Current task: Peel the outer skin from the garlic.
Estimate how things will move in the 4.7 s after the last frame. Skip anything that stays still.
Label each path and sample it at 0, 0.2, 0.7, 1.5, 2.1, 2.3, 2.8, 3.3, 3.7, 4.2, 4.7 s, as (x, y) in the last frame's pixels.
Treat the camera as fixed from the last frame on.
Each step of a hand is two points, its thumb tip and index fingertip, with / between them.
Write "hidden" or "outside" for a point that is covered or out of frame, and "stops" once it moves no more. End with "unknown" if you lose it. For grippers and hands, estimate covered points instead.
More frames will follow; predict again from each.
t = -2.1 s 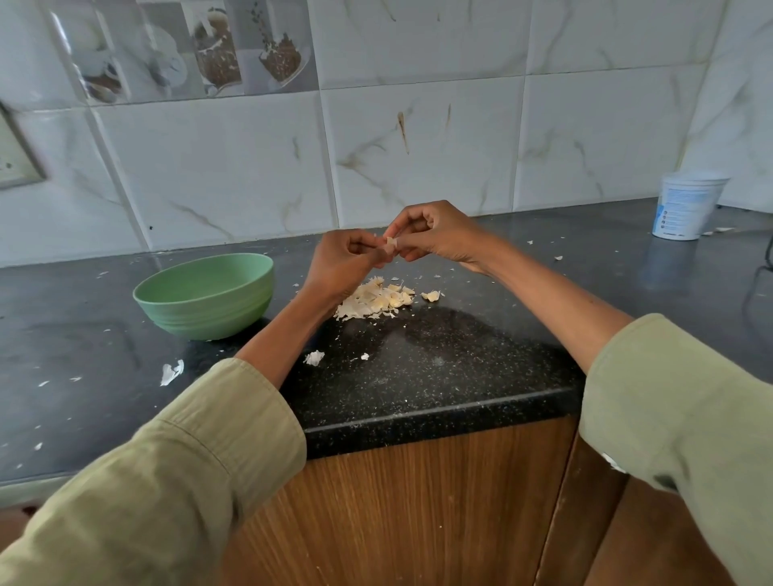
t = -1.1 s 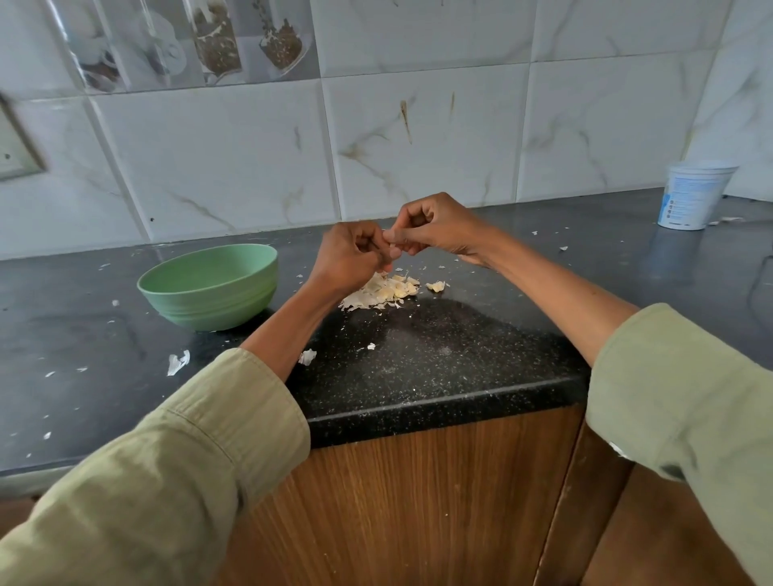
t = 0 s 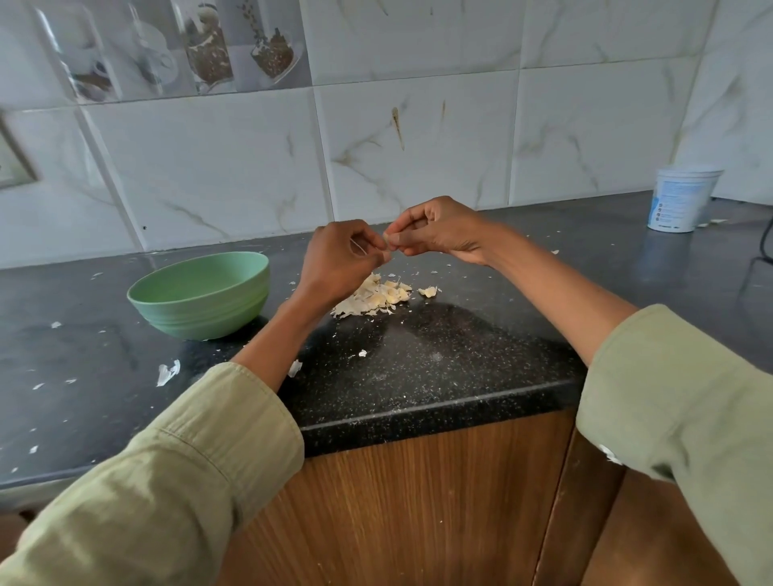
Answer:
small garlic clove: (388, 239) (385, 235) (375, 235) (384, 237) (382, 230) (381, 229) (383, 228) (382, 226) (385, 229) (378, 226) (376, 233)
left hand: (390, 254)/(381, 251) (385, 232)/(379, 245) (375, 229)/(376, 243) (382, 238)/(379, 237) (383, 236)/(373, 231) (383, 234)/(373, 230) (376, 230)/(375, 234) (372, 231)/(377, 237) (388, 225)/(382, 241) (377, 226)/(375, 241) (365, 234)/(370, 243)
right hand: (394, 245)/(391, 237) (393, 243)/(392, 238) (387, 243)/(385, 235) (387, 242)/(389, 232) (386, 233)/(389, 227) (384, 232)/(389, 226) (385, 230)/(391, 225) (389, 227)/(390, 222) (391, 227)/(392, 225) (383, 223)/(383, 226) (381, 228)/(381, 229)

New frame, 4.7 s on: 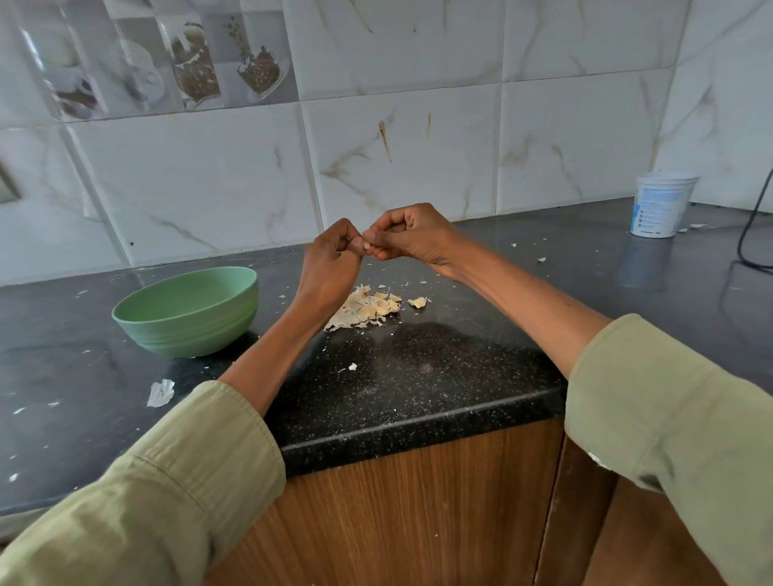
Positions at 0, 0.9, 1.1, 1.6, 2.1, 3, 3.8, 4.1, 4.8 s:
small garlic clove: (365, 245) (360, 238) (363, 232) (363, 231) (362, 241) (360, 238) (361, 240) (361, 240) (341, 220)
left hand: (354, 246)/(359, 255) (360, 233)/(355, 235) (358, 232)/(356, 230) (357, 235)/(358, 231) (354, 239)/(364, 239) (359, 234)/(359, 237) (358, 236)/(357, 235) (360, 238)/(360, 241) (344, 223)/(349, 230)
right hand: (369, 240)/(370, 241) (371, 235)/(370, 238) (367, 232)/(368, 239) (371, 236)/(373, 220) (361, 244)/(360, 230) (366, 243)/(370, 228) (369, 241)/(369, 229) (372, 240)/(372, 233) (371, 246)/(371, 235)

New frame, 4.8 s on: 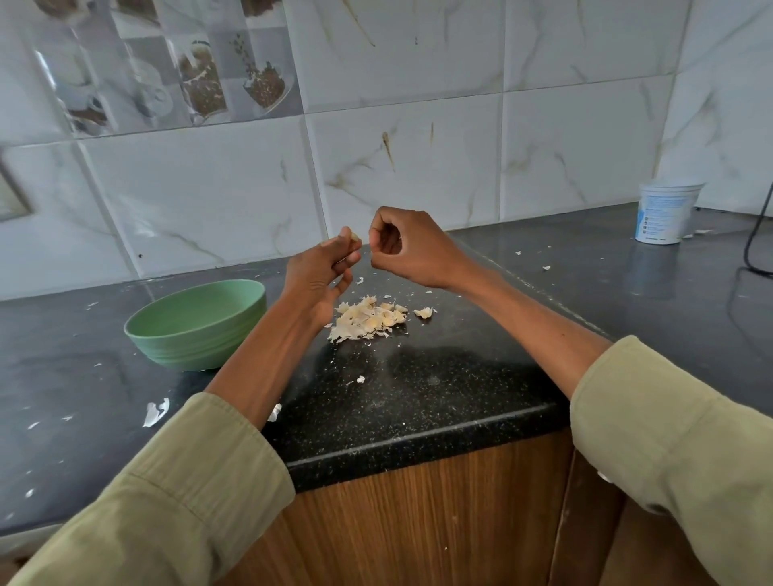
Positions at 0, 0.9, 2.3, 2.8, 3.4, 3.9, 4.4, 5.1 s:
small garlic clove: (347, 232) hidden (376, 270) hidden hidden (348, 271) (357, 272) (368, 269)
left hand: (350, 235)/(354, 242) (342, 262)/(358, 256) (378, 266)/(371, 281) (335, 285)/(348, 286) (331, 300)/(349, 300) (332, 263)/(346, 277) (353, 268)/(362, 265) (365, 270)/(367, 266)
right hand: (377, 258)/(377, 247) (384, 293)/(387, 292) (382, 272)/(389, 262) (394, 276)/(400, 269) (395, 279)/(400, 274) (393, 277)/(398, 272) (393, 280)/(397, 273) (397, 287)/(390, 287)

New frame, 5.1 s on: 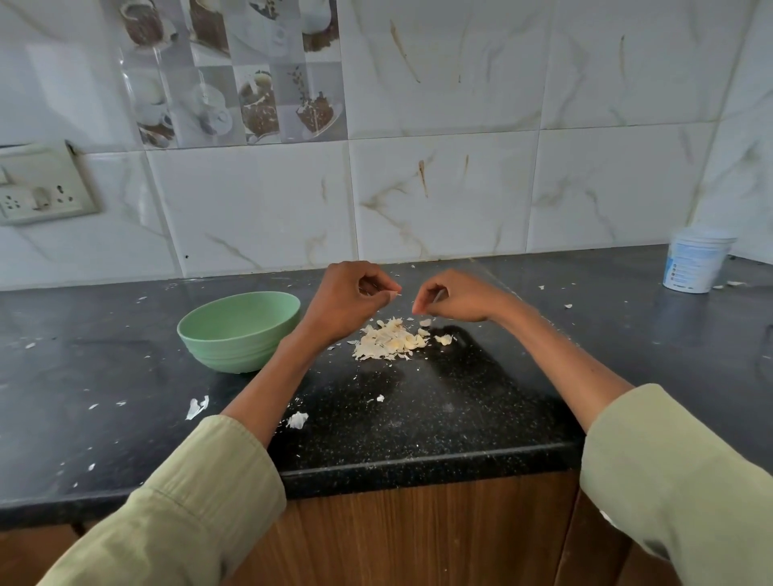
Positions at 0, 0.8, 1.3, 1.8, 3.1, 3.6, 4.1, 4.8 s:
left hand: (392, 294)/(395, 291) (398, 286)/(394, 280) (388, 288)/(391, 287) (403, 301)/(395, 285) (386, 281)/(395, 299) (388, 279)/(401, 298) (337, 272)/(349, 271) (262, 234)/(266, 265)
right hand: (421, 312)/(414, 311) (406, 284)/(406, 282) (408, 285)/(408, 280) (408, 287)/(409, 281) (395, 285)/(401, 281) (397, 289)/(400, 286) (420, 266)/(418, 284) (406, 316)/(419, 317)

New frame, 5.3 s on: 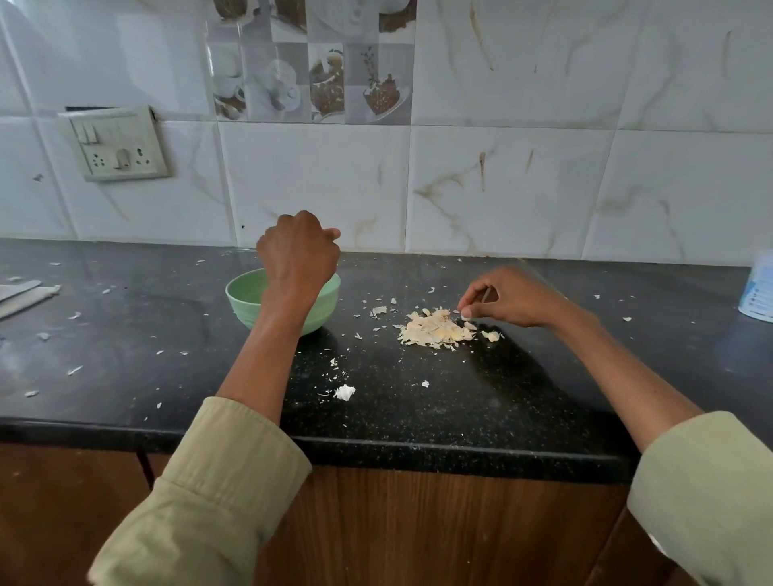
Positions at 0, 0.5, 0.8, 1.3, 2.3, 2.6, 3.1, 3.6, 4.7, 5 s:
small garlic clove: (465, 317) (465, 305) (459, 295) (441, 269) (453, 315) (453, 313) (457, 312) (447, 278) (442, 272) (452, 262)
left hand: (323, 236)/(315, 242) (437, 282)/(438, 278) (463, 294)/(453, 299) (444, 266)/(441, 272) (437, 283)/(431, 290) (437, 282)/(431, 291) (438, 283)/(433, 291) (450, 278)/(443, 287) (443, 273)/(441, 281) (439, 263)/(443, 283)
right hand: (462, 314)/(462, 312) (465, 310)/(463, 301) (458, 305)/(463, 290) (452, 276)/(449, 265) (455, 319)/(453, 313) (454, 318)/(454, 312) (466, 304)/(463, 301) (455, 276)/(457, 272) (447, 272)/(449, 271) (456, 261)/(454, 261)

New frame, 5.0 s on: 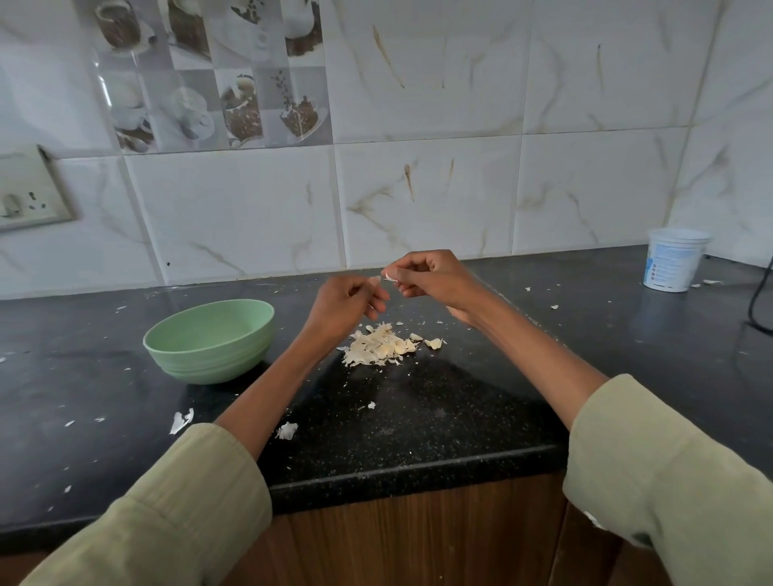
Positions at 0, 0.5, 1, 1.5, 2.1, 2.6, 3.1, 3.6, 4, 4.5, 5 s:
small garlic clove: (386, 277) (379, 291) (382, 294) (380, 289) (391, 288) (387, 289) (383, 284) stops
left hand: (374, 280)/(382, 299) (383, 292)/(383, 304) (383, 304)/(380, 311) (378, 296)/(385, 303) (385, 295)/(377, 302) (385, 286)/(379, 293) (380, 278)/(378, 291) (388, 288)/(381, 290) stops
right hand: (390, 275)/(389, 275) (376, 293)/(384, 290) (381, 293)/(387, 296) (383, 290)/(379, 287) (390, 295)/(393, 283) (389, 294)/(390, 285) (389, 282)/(389, 281) (385, 288)/(392, 284) (390, 285)/(393, 284) (389, 278)/(391, 277) (383, 285)/(395, 289)

